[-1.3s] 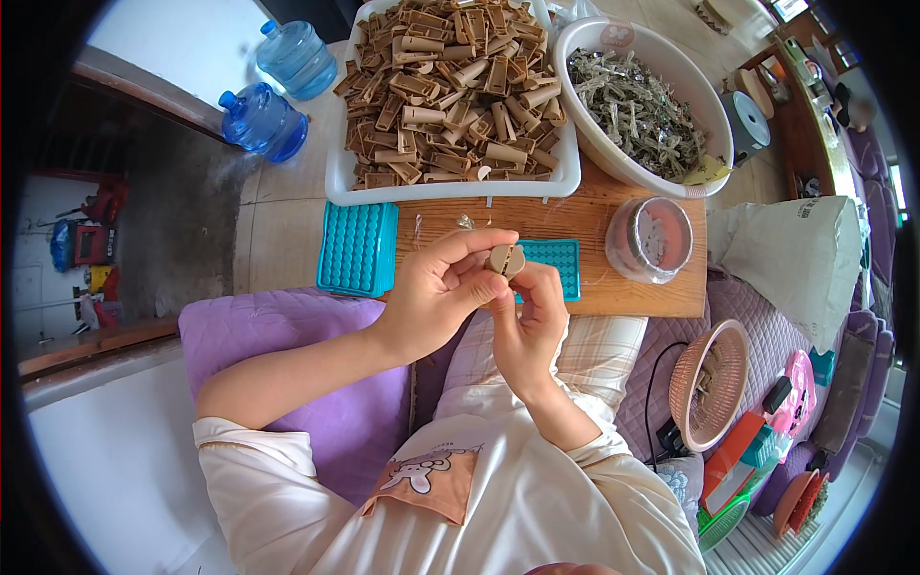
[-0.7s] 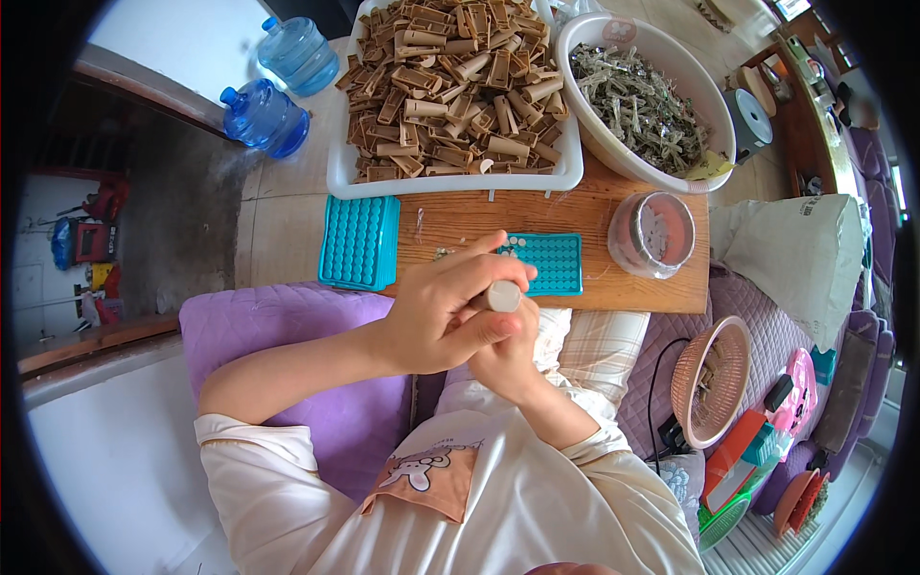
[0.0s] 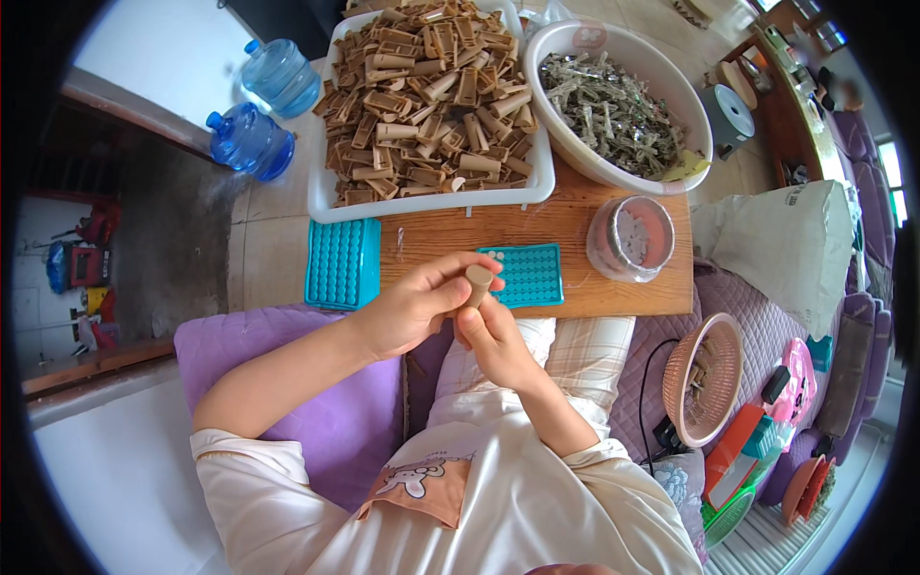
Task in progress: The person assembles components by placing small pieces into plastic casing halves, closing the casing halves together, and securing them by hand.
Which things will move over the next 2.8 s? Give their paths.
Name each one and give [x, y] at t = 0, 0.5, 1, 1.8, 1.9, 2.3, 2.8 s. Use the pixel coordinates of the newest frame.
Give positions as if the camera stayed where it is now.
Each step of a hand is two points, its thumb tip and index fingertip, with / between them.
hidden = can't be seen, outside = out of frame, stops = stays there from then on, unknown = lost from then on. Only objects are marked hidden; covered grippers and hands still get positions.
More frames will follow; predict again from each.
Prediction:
small clear plastic piece: hidden hidden hidden [572, 237] [521, 249] [479, 261] hidden
left hand: [467, 281]/[495, 267] [458, 263]/[481, 259] [460, 261]/[480, 260] [446, 249]/[475, 264] [447, 251]/[475, 267] [463, 259]/[486, 278] [466, 270]/[475, 290]
right hand: [457, 309]/[450, 311] [619, 236]/[615, 228] [631, 227]/[626, 220] [583, 234]/[575, 228] [541, 250]/[532, 238] [503, 276]/[493, 258] [486, 285]/[482, 275]

